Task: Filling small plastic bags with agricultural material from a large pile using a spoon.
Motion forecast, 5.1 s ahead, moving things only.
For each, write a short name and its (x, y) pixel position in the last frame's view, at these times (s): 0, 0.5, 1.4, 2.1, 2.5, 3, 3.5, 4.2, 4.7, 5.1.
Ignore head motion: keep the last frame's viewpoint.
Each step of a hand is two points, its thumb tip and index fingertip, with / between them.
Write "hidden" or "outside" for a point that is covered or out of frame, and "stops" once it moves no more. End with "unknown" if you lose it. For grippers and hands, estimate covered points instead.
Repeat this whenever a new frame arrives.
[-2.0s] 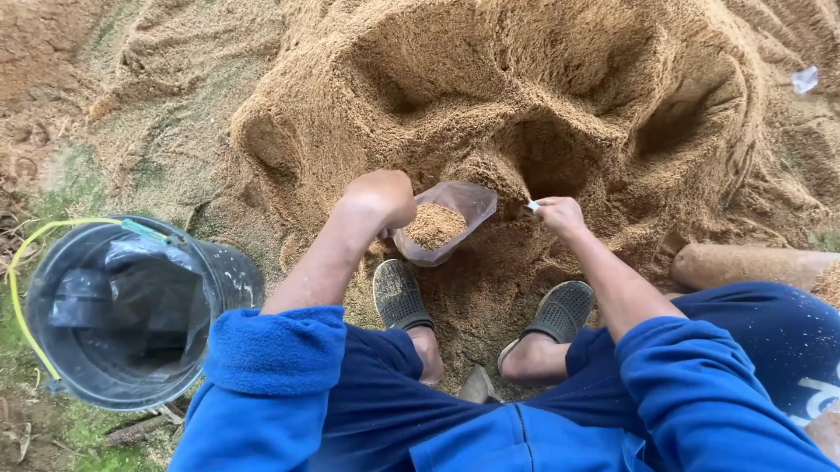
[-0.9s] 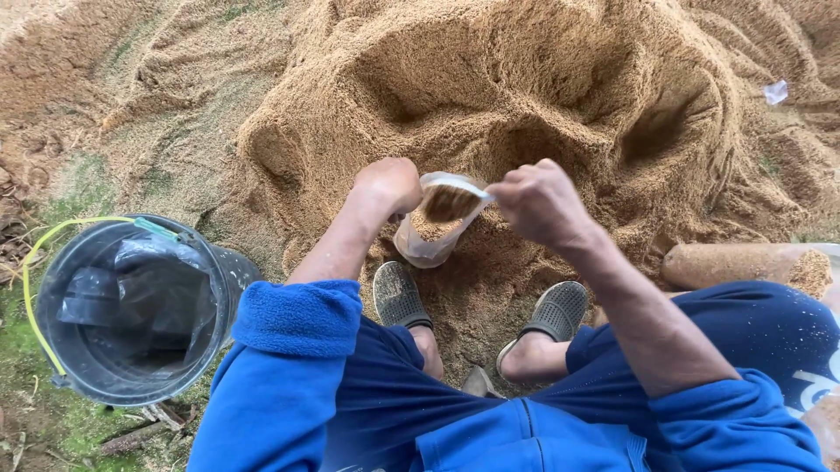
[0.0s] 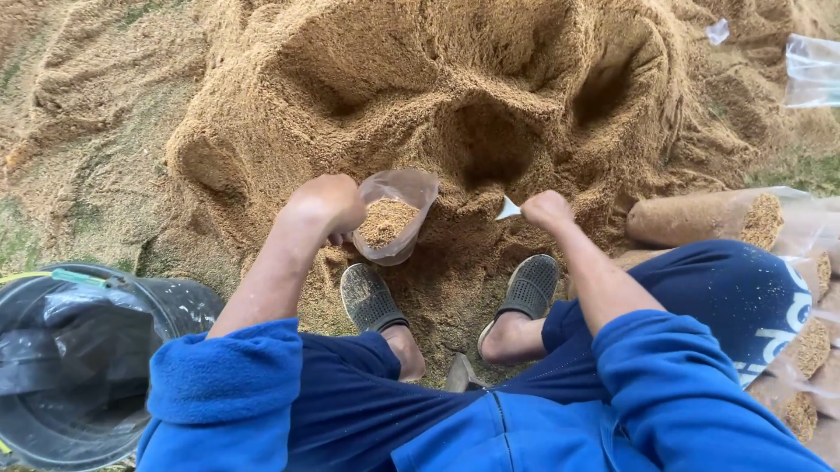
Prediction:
white plastic spoon: (509, 208) (472, 196) (425, 180) (464, 138) (502, 227) (466, 203) (476, 170) (413, 190) (519, 145) (537, 177)
left hand: (359, 206)/(345, 237) (349, 216)/(339, 236) (357, 191)/(352, 215) (352, 207)/(348, 231) (362, 200)/(345, 227) (353, 212)/(337, 233) (354, 202)/(350, 207) (350, 191)/(347, 212) (357, 196)/(343, 197) (357, 206)/(347, 212)
right hand: (529, 218)/(531, 218) (473, 208)/(470, 199) (454, 188)/(445, 181) (499, 158)/(493, 147) (526, 230)/(534, 228) (470, 216)/(468, 207) (492, 192)/(489, 178) (451, 199)/(445, 194) (539, 168)/(532, 160) (543, 200)/(537, 192)

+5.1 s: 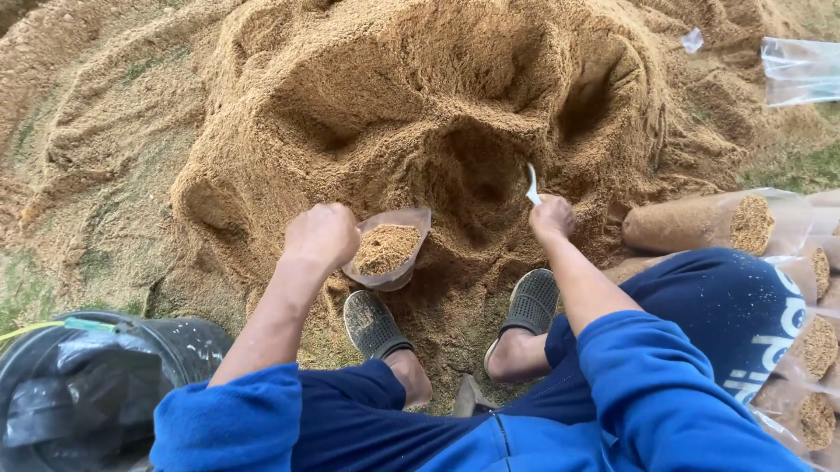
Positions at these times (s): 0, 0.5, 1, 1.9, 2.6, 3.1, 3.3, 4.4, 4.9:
white plastic spoon: (533, 187) (475, 213) (474, 199) (408, 209) (544, 205) (480, 225) (485, 213) (407, 192) (406, 178)
left hand: (354, 236)/(346, 242) (358, 234)/(339, 241) (352, 240)/(339, 242) (354, 227)/(350, 249) (356, 246)/(330, 261) (352, 245)/(335, 254) (351, 246)/(340, 248) (365, 232)/(350, 238) (361, 259)/(358, 279)
right hand: (541, 209)/(535, 202) (476, 222)/(476, 211) (482, 209)/(478, 200) (448, 217)/(443, 218) (547, 229)/(546, 221) (479, 232)/(480, 223) (489, 226)/(489, 211) (419, 219)/(437, 217) (434, 212)/(431, 223)

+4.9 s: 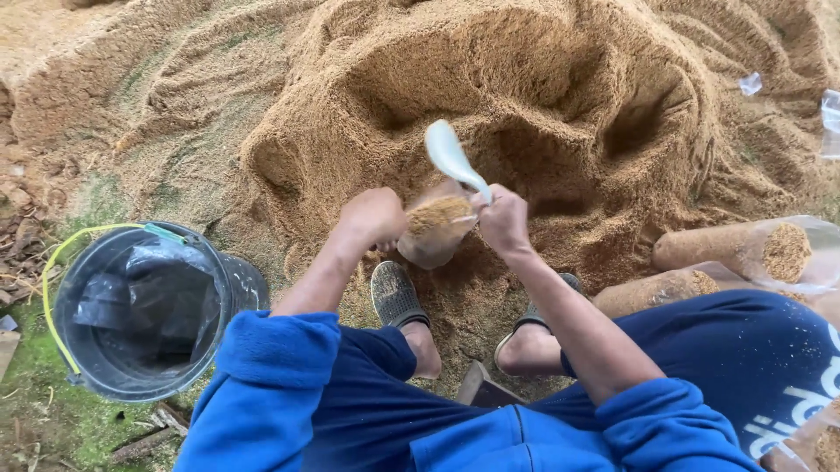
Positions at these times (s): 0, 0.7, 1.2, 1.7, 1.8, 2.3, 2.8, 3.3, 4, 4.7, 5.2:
clear plastic bag of sawdust: (436, 226) (434, 232) (435, 231) (421, 232) (425, 231) (425, 229) (422, 236) (428, 248) (415, 243) (424, 248) (427, 256)
white plastic spoon: (455, 160) (446, 177) (454, 178) (564, 210) (554, 211) (513, 221) (508, 184) (474, 209) (434, 214) (452, 219) (450, 224)
left hand: (399, 225)/(391, 243) (401, 229)/(387, 236) (405, 220)/(387, 223) (391, 219)/(374, 229) (392, 225)/(382, 230) (400, 224)/(376, 223) (384, 217)/(377, 218) (395, 211)/(395, 230) (387, 214)/(383, 222) (423, 189)/(414, 189) (410, 203)/(404, 205)
right hand: (475, 197)/(470, 206) (470, 208)/(471, 216) (475, 203)/(473, 204) (572, 233)/(566, 233) (564, 233)/(558, 232) (516, 227)/(514, 223) (524, 192)/(520, 186) (495, 221)/(490, 216) (471, 232)/(465, 230) (480, 232)/(477, 237) (481, 240)/(479, 240)

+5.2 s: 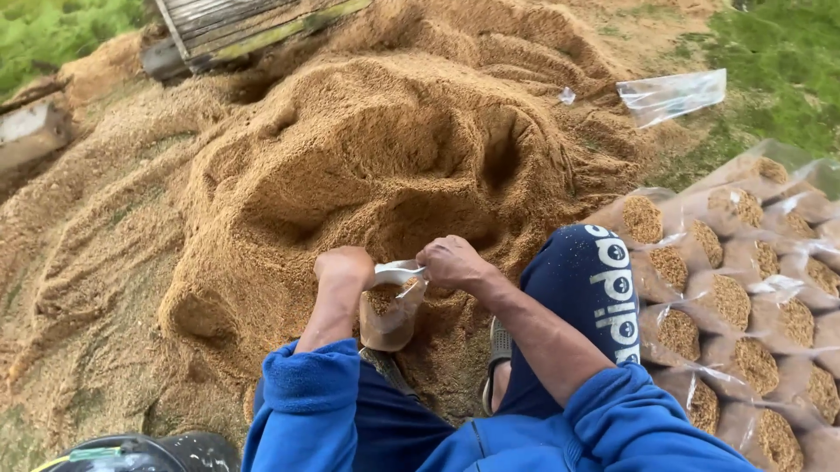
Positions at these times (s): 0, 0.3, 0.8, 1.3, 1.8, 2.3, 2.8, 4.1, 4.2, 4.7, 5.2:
clear plastic bag of sawdust: (390, 308) (380, 303) (373, 308) (399, 295) (412, 285) (417, 285) (416, 291) (413, 278) (414, 278) (397, 286) (384, 291)
white plastic spoon: (398, 273) (393, 271) (423, 260) (503, 200) (457, 218) (454, 213) (456, 238) (446, 227) (442, 216) (431, 233) (368, 268)
left hand: (356, 270)/(352, 273) (343, 278)/(337, 286) (331, 281)/(326, 294) (359, 274)/(354, 287) (374, 285)/(376, 293) (386, 274)/(383, 281) (393, 264)/(386, 272) (376, 268)/(378, 279) (376, 266)/(378, 274) (358, 254)/(360, 264) (335, 280)/(339, 287)
right hand: (429, 275)/(427, 275) (426, 274)/(423, 267) (458, 271)/(453, 266) (519, 208)/(516, 213) (462, 224)/(460, 219) (469, 217)/(465, 210) (478, 239)/(468, 238) (455, 233)/(450, 227) (456, 220)/(451, 214) (453, 232)/(445, 228) (399, 259)/(397, 264)

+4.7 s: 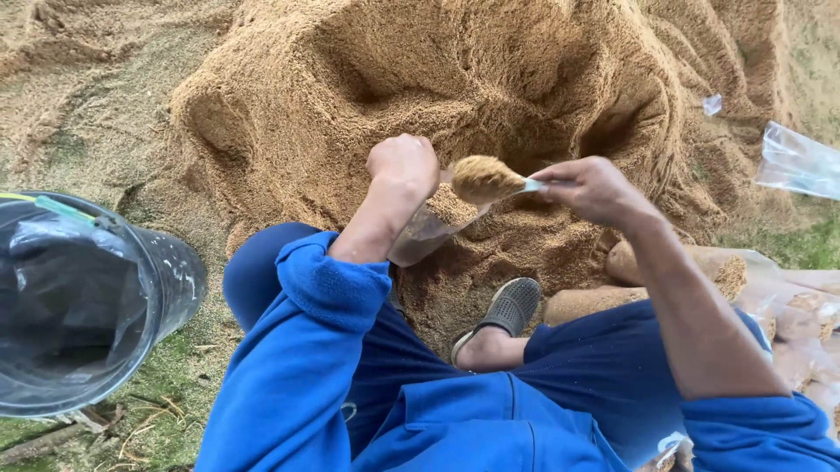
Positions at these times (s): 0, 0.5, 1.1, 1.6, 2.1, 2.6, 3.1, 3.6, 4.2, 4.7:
clear plastic bag of sawdust: (440, 216) (423, 215) (420, 215) (426, 214) (433, 208) (433, 208) (430, 220) (432, 213) (436, 209) (439, 211)
white plastic spoon: (514, 184) (425, 196) (414, 199) (520, 161) (501, 205) (517, 169) (486, 180) (462, 214) (530, 158) (539, 227)
left hand: (418, 161)/(412, 171) (378, 175)/(377, 183) (383, 174)/(383, 182) (386, 177)/(378, 188) (389, 181)/(385, 194) (394, 175)/(387, 184) (401, 171)/(390, 179) (396, 169)/(391, 177) (397, 170)/(393, 177) (409, 180)/(401, 184)
right hand: (542, 197)/(532, 187) (482, 200)/(474, 203) (463, 207)/(454, 208) (547, 185)/(543, 177) (499, 227)/(498, 216) (526, 190)/(522, 175) (523, 189)/(496, 188) (490, 211)/(479, 211) (540, 188)/(537, 174) (477, 202)/(478, 220)

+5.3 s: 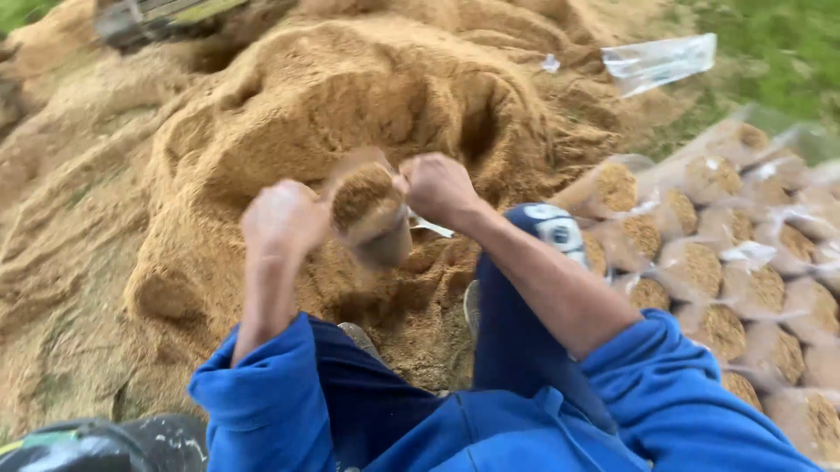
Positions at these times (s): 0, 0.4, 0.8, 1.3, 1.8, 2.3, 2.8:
clear plastic bag of sawdust: (369, 210) (413, 139) (459, 215) (451, 225) (477, 248) (482, 251) (484, 241)
left hand: (331, 209)/(325, 225) (380, 139)/(355, 170) (424, 205)/(407, 220) (409, 225)/(400, 233) (444, 262)/(440, 267) (455, 262)/(445, 261) (477, 252)/(467, 249)
right hand: (399, 179)/(413, 194) (458, 117)/(473, 136) (496, 175)/(498, 198) (479, 209)/(485, 223) (512, 225)/(511, 236) (509, 255)/(512, 260) (514, 239)/(508, 247)

